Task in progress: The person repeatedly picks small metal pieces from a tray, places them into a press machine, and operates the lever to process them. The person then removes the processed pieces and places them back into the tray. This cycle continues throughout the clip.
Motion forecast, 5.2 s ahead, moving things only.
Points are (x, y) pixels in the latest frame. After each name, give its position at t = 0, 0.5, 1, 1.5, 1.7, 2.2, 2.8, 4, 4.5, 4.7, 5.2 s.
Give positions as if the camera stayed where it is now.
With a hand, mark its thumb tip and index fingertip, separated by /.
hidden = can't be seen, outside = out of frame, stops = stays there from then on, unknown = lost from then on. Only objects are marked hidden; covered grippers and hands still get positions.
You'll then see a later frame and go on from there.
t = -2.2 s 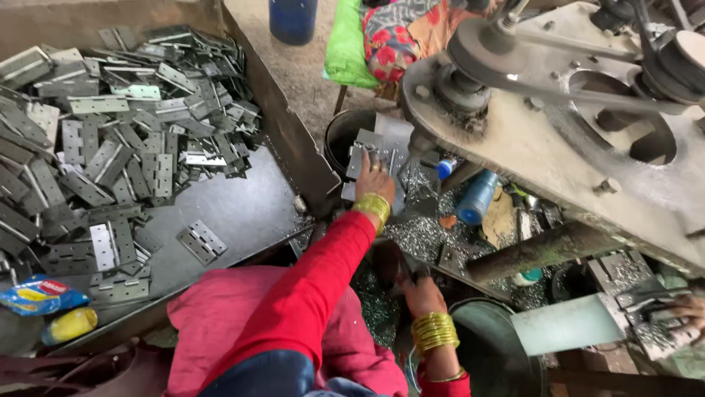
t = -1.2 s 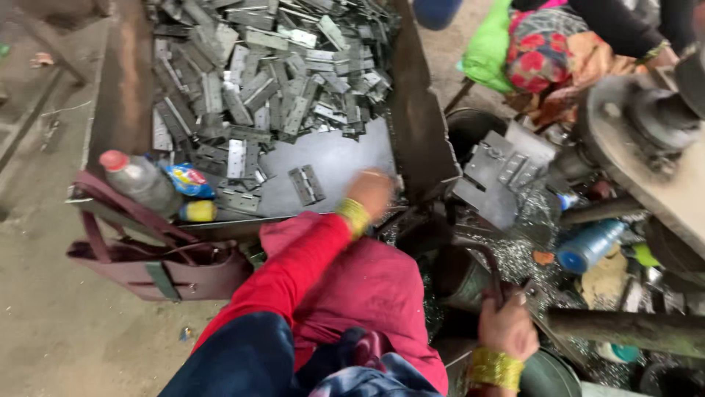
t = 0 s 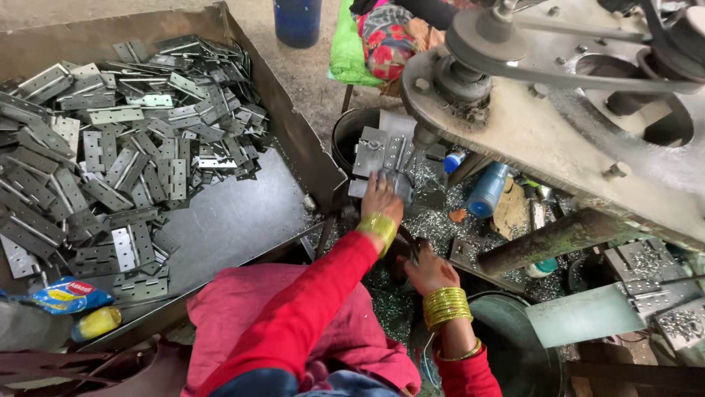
bent metal press lever: (408, 245) (402, 272) (405, 267) (406, 265) (406, 267) (411, 247) (408, 241) (412, 263) (404, 273) (411, 262) (412, 258)
steel hinge: (393, 184) (390, 177) (387, 166) (384, 154) (383, 149) (389, 200) (388, 196) (395, 179) (392, 168) (386, 157) (383, 154)
left hand: (401, 203)/(394, 197) (399, 196)/(391, 185) (398, 187)/(392, 177) (395, 180)/(396, 169) (396, 175)/(394, 163) (396, 210)/(399, 201) (398, 208)/(394, 203) (396, 200)/(392, 198) (400, 190)/(393, 188) (396, 186)/(391, 185) (398, 181)/(393, 172)
right hand: (401, 258)/(424, 245) (399, 293)/(411, 295) (400, 288)/(412, 290) (403, 283)/(414, 284) (408, 287)/(419, 287) (417, 266)/(435, 256) (404, 265)/(422, 260) (406, 281)/(418, 284) (400, 289)/(411, 293) (406, 281)/(418, 284) (411, 278)/(423, 282)

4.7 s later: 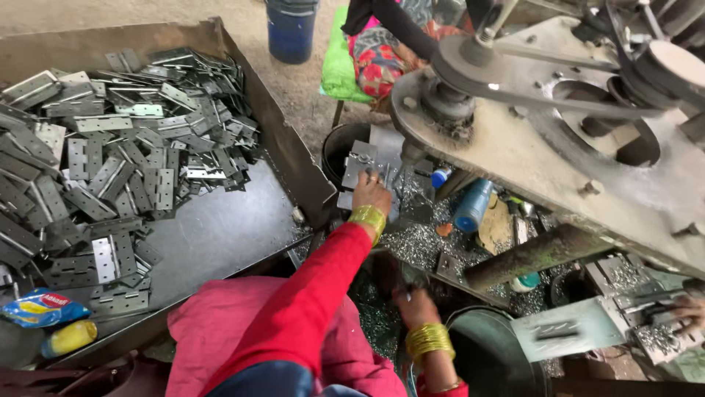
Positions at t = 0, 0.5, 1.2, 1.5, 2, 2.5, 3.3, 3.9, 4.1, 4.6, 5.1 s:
bent metal press lever: (399, 276) (399, 271) (400, 238) (407, 237) (399, 242) (401, 249) (390, 285) (392, 282) (396, 277) (390, 286) (401, 256)
steel hinge: (374, 171) (371, 168) (384, 159) (384, 159) (384, 159) (384, 159) (384, 159) (384, 159) (384, 159) (384, 159) hidden
steel hinge: (112, 257) (112, 257) (112, 257) (121, 248) (226, 223) (382, 201) (379, 192) (373, 175) (371, 173) (373, 164) (377, 218)
steel hinge: (72, 271) (72, 271) (72, 271) (72, 271) (185, 241) stops
left hand: (384, 200)/(379, 199) (386, 196)/(382, 186) (205, 236)/(190, 230) (166, 248)/(141, 243) (258, 223)/(257, 221) (390, 222)/(392, 209) (382, 218)/(375, 213) (388, 194)/(383, 180) (385, 201)/(378, 199) (386, 186)/(381, 177) (383, 228)/(391, 220)
right hand: (393, 295)/(405, 299) (398, 292)/(410, 296) (423, 262)/(440, 257) (434, 258)/(451, 260) (406, 262)/(423, 262) (395, 267)/(415, 259) (389, 303)/(399, 305) (389, 307)/(397, 307) (396, 296)/(409, 305) (390, 304)/(400, 308) (410, 261)/(428, 252)

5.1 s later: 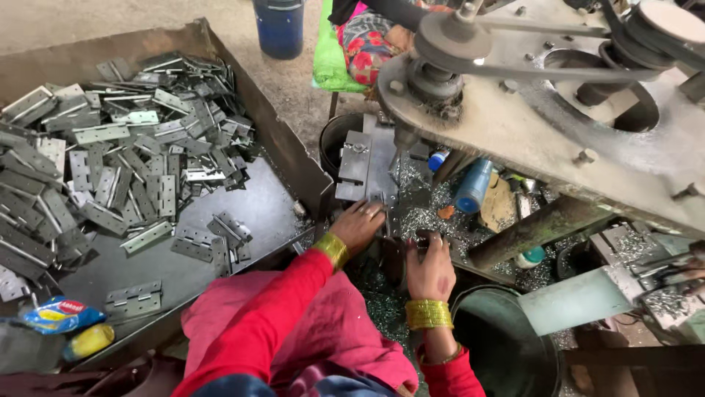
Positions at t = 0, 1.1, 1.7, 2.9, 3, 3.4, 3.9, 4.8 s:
bent metal press lever: (403, 243) (402, 242) (403, 264) (400, 267) (405, 260) (406, 260) (410, 259) (391, 228)
steel hinge: (377, 206) (379, 188) (376, 178) (371, 165) (370, 162) (369, 156) (380, 152) (380, 152)
steel hinge: (229, 229) (229, 229) (229, 229) (229, 229) (229, 229) (229, 229) (229, 229) (330, 204)
left hand: (385, 216)/(392, 208) (387, 208)/(381, 203) (386, 195)/(380, 189) (384, 186)/(380, 173) (382, 191)/(376, 178) (387, 186)/(383, 177) (366, 207)/(367, 182) (326, 206)/(329, 197)
right hand: (413, 246)/(431, 237) (398, 247)/(413, 236) (402, 282)/(413, 284) (399, 282)/(407, 280) (403, 283)/(412, 280) (405, 280)/(416, 282) (412, 284)/(432, 280) (401, 246)/(418, 246)

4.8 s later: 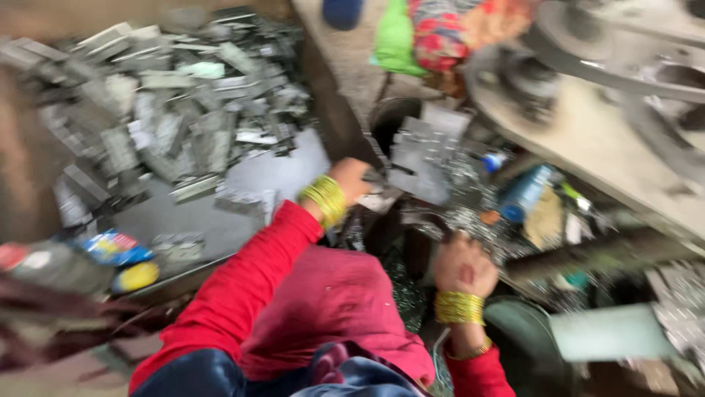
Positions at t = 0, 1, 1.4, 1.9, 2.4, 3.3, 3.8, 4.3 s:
bent metal press lever: (434, 223) (431, 262) (432, 265) (431, 264) (438, 254) (439, 256) (446, 247) (446, 228)
steel hinge: (378, 187) (427, 177) (426, 177) (424, 172) (423, 154) (424, 145) (432, 159) (430, 183)
left hand: (371, 189)/(374, 180) (432, 194)/(429, 182) (428, 197)/(421, 189) (432, 193)/(432, 175) (433, 181)/(430, 168) (433, 168)/(430, 154) (424, 191)/(425, 175) (422, 206)/(433, 190)
right hand: (442, 244)/(459, 246) (431, 286)/(439, 285) (425, 283)/(432, 280) (431, 281)/(441, 285) (435, 275)/(448, 276) (438, 280)/(444, 283) (450, 253)/(476, 247) (456, 231)/(471, 231)

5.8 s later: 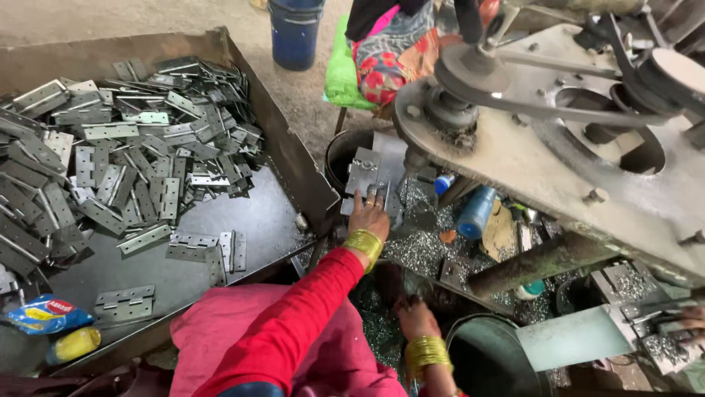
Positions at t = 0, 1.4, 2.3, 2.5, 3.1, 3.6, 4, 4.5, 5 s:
bent metal press lever: (401, 285) (409, 287) (396, 253) (416, 255) (416, 255) (400, 263) (395, 294) (396, 291) (400, 288)
steel hinge: (377, 196) (361, 180) (386, 169) stops
steel hinge: (192, 246) (192, 246) (252, 243) (348, 253) (372, 242) (385, 213) (384, 201) (379, 194) (377, 179)
left hand: (385, 220)/(382, 214) (379, 216)/(376, 193) (270, 246)/(270, 238) (335, 259)/(335, 245) (364, 231)/(360, 229) (386, 227)/(381, 223) (386, 220)/(381, 211) (389, 208)/(388, 194) (386, 209)/(384, 201)
right hand: (399, 303)/(409, 303) (406, 308)/(417, 313) (394, 278)/(408, 265) (349, 287)/(368, 261) (392, 261)/(414, 230) (406, 283)/(409, 287) (392, 318)/(401, 318) (392, 311)/(402, 312) (402, 312)/(406, 313)

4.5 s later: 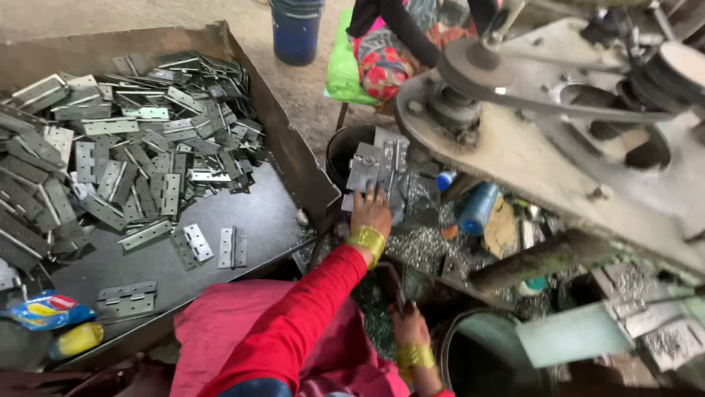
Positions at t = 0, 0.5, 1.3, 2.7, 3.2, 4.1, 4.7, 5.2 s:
bent metal press lever: (397, 287) (401, 284) (395, 290) (404, 281) (399, 292) (399, 294) (402, 240) (401, 235)
steel hinge: (380, 190) (378, 175) (379, 169) (389, 198) (386, 192) (381, 167) (388, 172) (388, 172)
steel hinge: (192, 246) (192, 246) (192, 246) (192, 246) (192, 246) (192, 246) (170, 243) (182, 249)
left hand: (391, 204)/(389, 190) (387, 205)/(385, 197) (390, 193)/(388, 182) (392, 218)/(388, 215) (391, 211)/(387, 208) (397, 196)/(389, 188) (223, 243)/(219, 241) (205, 245)/(199, 235)
right hand: (393, 307)/(403, 308) (402, 308)/(407, 309) (389, 308)/(398, 311) (398, 305)/(412, 309) (399, 309)/(411, 312) (397, 313)/(408, 313) (419, 256)/(439, 256) (421, 247)/(438, 245)

